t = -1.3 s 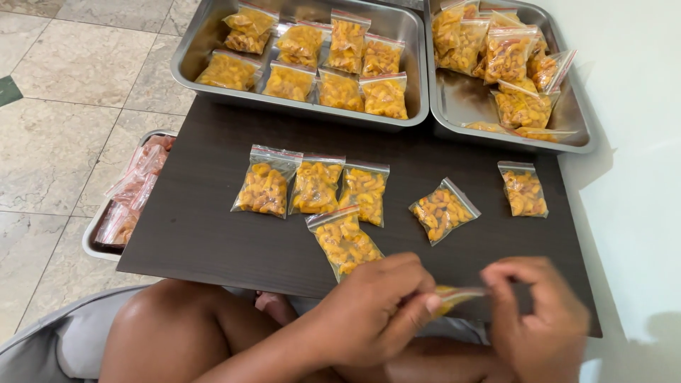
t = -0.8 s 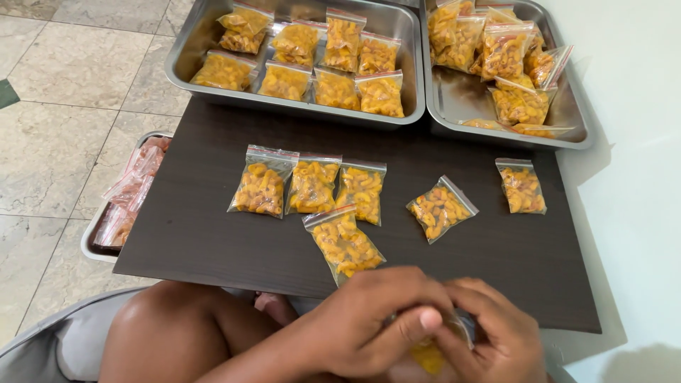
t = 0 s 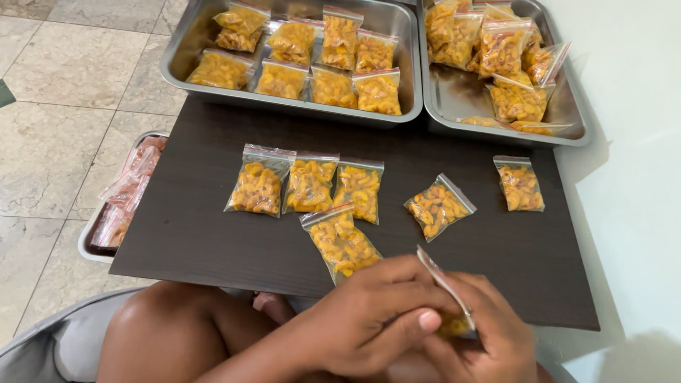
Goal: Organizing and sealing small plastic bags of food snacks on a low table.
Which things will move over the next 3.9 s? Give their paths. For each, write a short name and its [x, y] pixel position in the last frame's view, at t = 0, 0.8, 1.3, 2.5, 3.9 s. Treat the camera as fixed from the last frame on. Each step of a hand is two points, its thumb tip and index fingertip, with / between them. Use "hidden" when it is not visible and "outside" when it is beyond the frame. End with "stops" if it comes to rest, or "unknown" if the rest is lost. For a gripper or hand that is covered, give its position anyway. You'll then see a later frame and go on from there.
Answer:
zip bag of yellow snacks: [451, 309] [433, 276] [521, 356] [412, 229] [412, 229]
small zip bag of orange snacks: [518, 185] [518, 185] [518, 185] [509, 178] [430, 275]
left hand: [430, 318]/[459, 310] [390, 259]/[395, 272] [359, 232]/[365, 218] [369, 242]/[371, 219] [438, 271]/[420, 289]
right hand: [422, 327]/[431, 272] [478, 326]/[465, 243] [558, 359]/[503, 328] [486, 211]/[514, 180] [475, 287]/[467, 262]

